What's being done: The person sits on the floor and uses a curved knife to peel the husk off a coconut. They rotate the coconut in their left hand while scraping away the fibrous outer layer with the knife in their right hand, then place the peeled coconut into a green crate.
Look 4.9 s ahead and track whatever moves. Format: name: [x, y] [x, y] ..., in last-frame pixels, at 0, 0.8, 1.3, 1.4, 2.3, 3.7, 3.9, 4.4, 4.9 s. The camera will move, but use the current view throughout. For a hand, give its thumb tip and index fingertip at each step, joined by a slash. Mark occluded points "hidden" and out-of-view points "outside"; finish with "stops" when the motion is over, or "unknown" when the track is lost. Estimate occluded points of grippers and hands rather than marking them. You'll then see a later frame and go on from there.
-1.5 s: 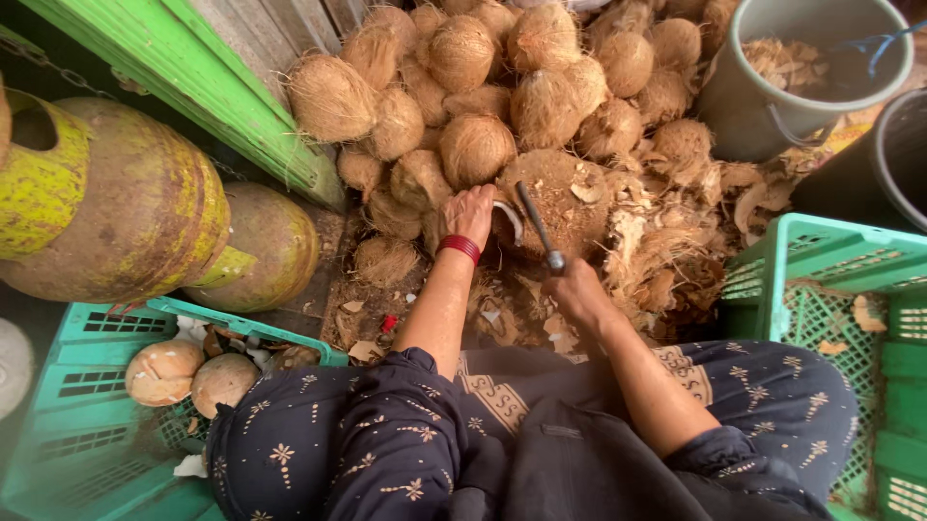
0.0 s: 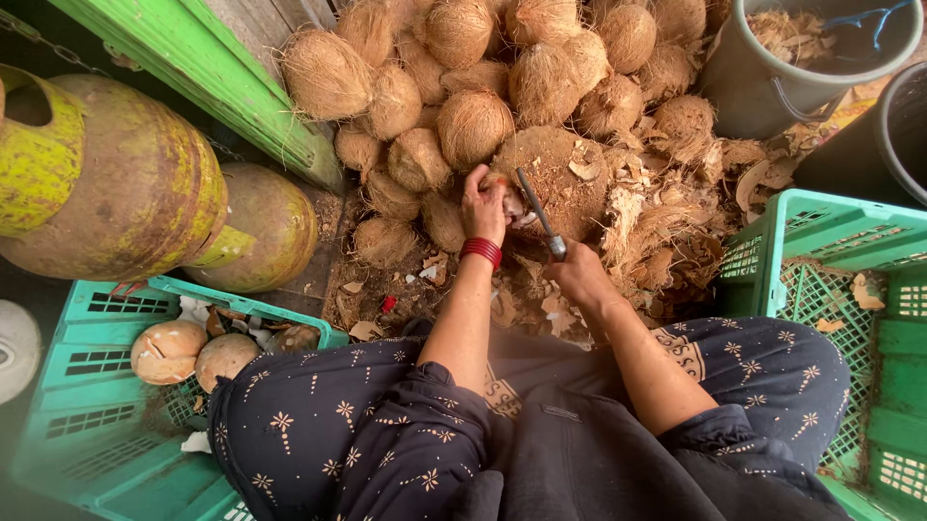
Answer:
piece of white coconut meat: [511, 205] [517, 207] [518, 211] [516, 213] [510, 215] [508, 199] [516, 198] [526, 201] [507, 176]
left hand: [499, 177]/[494, 167] [504, 187]/[486, 179] [506, 187]/[488, 181] [499, 186]/[486, 181] [487, 192]/[480, 183] [505, 200]/[514, 198] [515, 202]/[522, 207] [505, 194]/[519, 197] [492, 204]/[498, 205]
right hand: [549, 272]/[551, 248] [545, 272]/[547, 267] [548, 274]/[549, 269] [542, 273]/[541, 268] [545, 275]/[550, 271] [546, 269]/[546, 265] [546, 264]/[545, 260] [549, 264]/[551, 259] [544, 275]/[543, 270]

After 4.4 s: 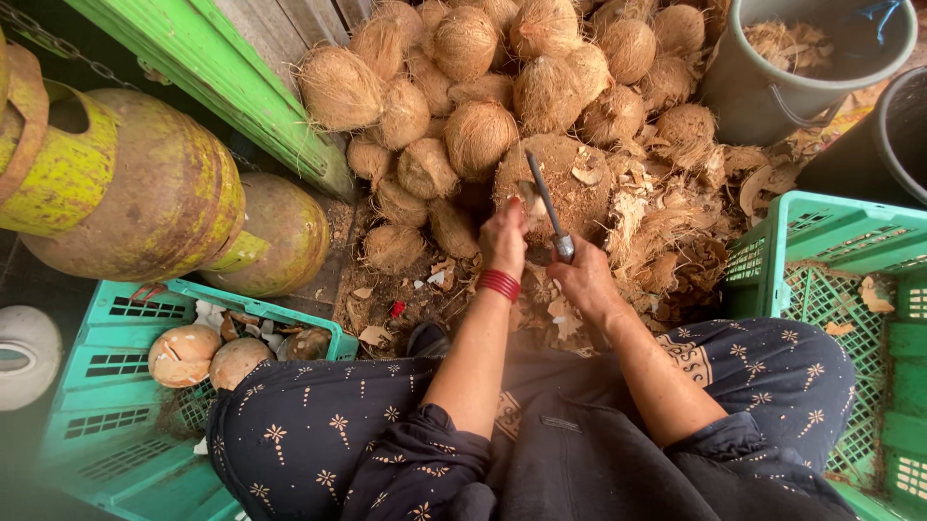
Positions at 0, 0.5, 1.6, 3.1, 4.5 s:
wooden-handled knife: [558, 232] [546, 240] [578, 261] [588, 225] [541, 370]
piece of white coconut meat: [532, 207] [513, 183] [527, 197] [517, 183] [507, 281]
left hand: [510, 199]/[524, 203] [498, 210]/[503, 211] [443, 291]/[432, 265] [519, 184]/[489, 172] [491, 210]/[528, 258]
right hand: [554, 267]/[556, 262] [549, 278]/[549, 274] [563, 298]/[572, 298] [570, 252]/[582, 232] [515, 417]/[529, 269]

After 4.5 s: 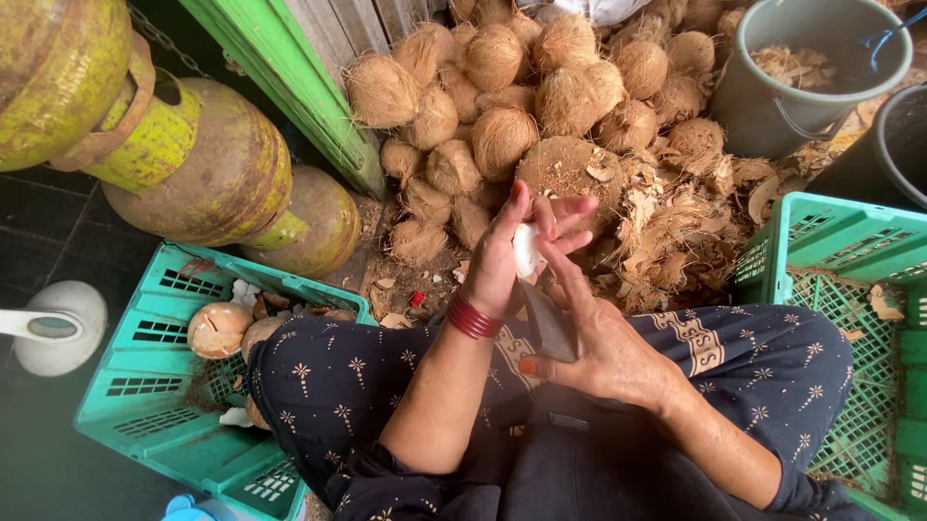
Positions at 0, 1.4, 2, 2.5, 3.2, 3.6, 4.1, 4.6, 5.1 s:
piece of white coconut meat: [524, 250] [531, 266] [549, 264] [540, 271] [537, 269] [540, 250] [516, 253] [518, 257] [513, 266]
left hand: [513, 184]/[543, 229] [516, 232]/[536, 253] [554, 217]/[561, 260] [538, 232]/[559, 258] [531, 233]/[549, 256] [542, 219]/[577, 239] [510, 223]/[527, 230] [502, 225]/[547, 215] [517, 229]/[555, 221]
right hand: [527, 369]/[544, 239] [521, 363]/[548, 255] [533, 367]/[564, 256] [525, 368]/[553, 254] [522, 358]/[547, 247] [527, 339]/[551, 230] [523, 361]/[535, 235] [525, 376]/[538, 236] [508, 377]/[531, 240]

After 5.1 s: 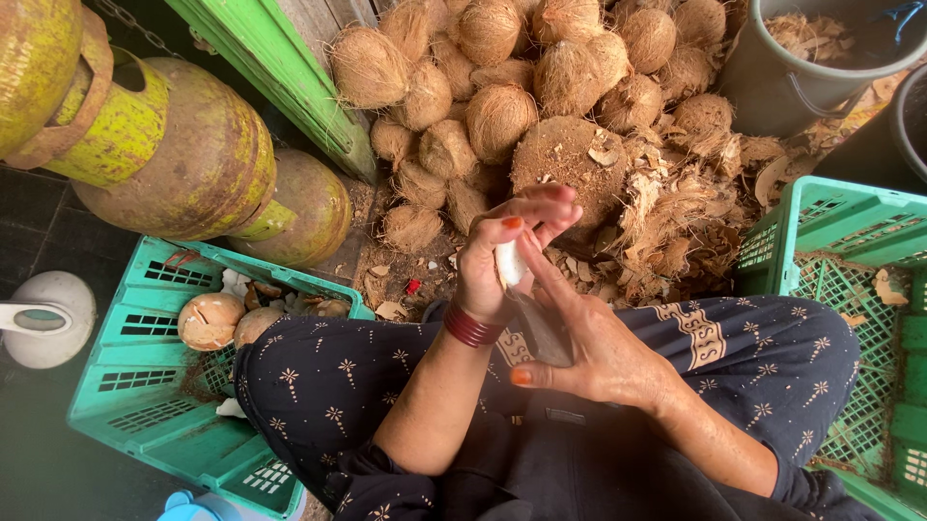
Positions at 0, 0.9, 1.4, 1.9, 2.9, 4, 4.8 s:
wooden-handled knife: [546, 331] [537, 328] [540, 322] [542, 315] [556, 296] [610, 271] [622, 239]
piece of white coconut meat: [510, 262] [518, 264] [524, 263] [521, 259] [516, 236] [557, 193] hidden
left hand: [514, 222]/[555, 215] [513, 222]/[540, 249] [519, 223]/[548, 253] [506, 220]/[527, 247] [495, 204]/[515, 225] [507, 192]/[482, 171] [305, 267]/[272, 306]
right hand: [505, 380]/[529, 233] [512, 364]/[534, 246] [509, 359]/[543, 247] [520, 350]/[534, 248] [532, 323]/[531, 235] [577, 270]/[572, 200] [606, 201]/[589, 212]

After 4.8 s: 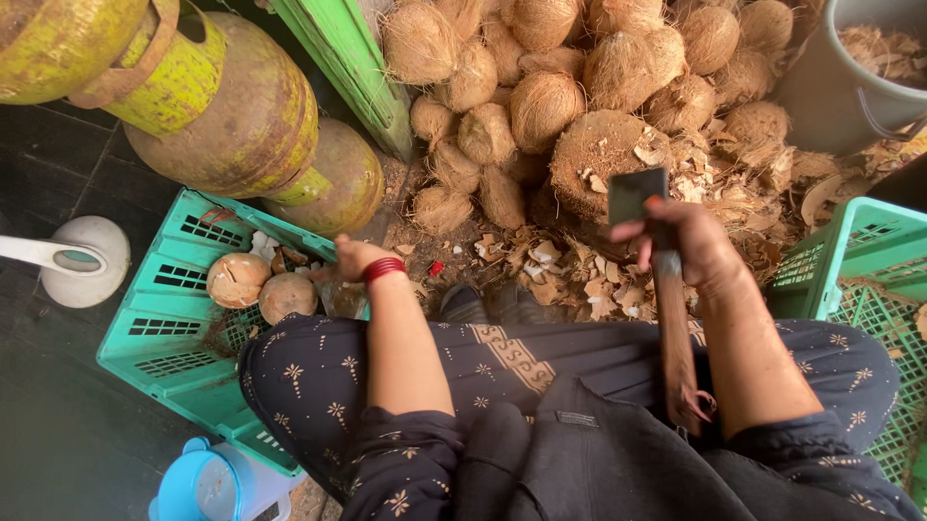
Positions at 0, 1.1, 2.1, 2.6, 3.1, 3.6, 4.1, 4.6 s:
wooden-handled knife: [660, 246] [629, 255] [621, 214] [707, 202] [654, 194] [640, 226] [764, 207] [785, 218]
whole fibrous brown coconut: [546, 111] [564, 92] [584, 134] [609, 145] [617, 144] [618, 145] [631, 145] [635, 139]
left hand: [335, 240]/[299, 274] [576, 135]/[541, 81] [572, 169]/[527, 88] [606, 195]/[572, 104] [607, 194]/[580, 94] [613, 204]/[592, 114] [605, 200]/[587, 120] [623, 194]/[590, 112]
right hand: [649, 206]/[628, 214] [604, 279]/[597, 276] [611, 241]/[610, 240] [657, 224]/[667, 207] [618, 235]/[627, 230] [608, 258]/[609, 256] [671, 213]/[682, 209] [690, 210]/[704, 206]

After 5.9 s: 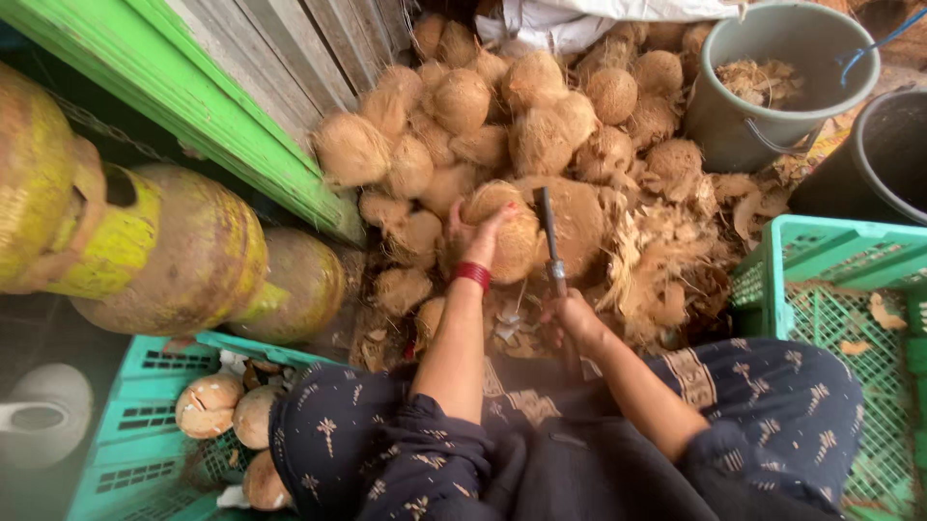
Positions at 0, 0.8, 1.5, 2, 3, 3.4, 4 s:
wooden-handled knife: [553, 256] [566, 258] [564, 273] [623, 223] [623, 274] [583, 285] [648, 241]
left hand: [502, 209]/[456, 206] [526, 265]/[496, 195] [524, 266]/[486, 190] [531, 273]/[490, 199] [509, 293]/[487, 208] [531, 279]/[487, 200] [543, 250]/[488, 196]
right hand: [534, 309]/[538, 301] [555, 316]/[560, 311] [556, 319]/[559, 301] [593, 280]/[607, 279] [598, 300]/[597, 300] [554, 313]/[564, 300] [586, 283]/[595, 296]

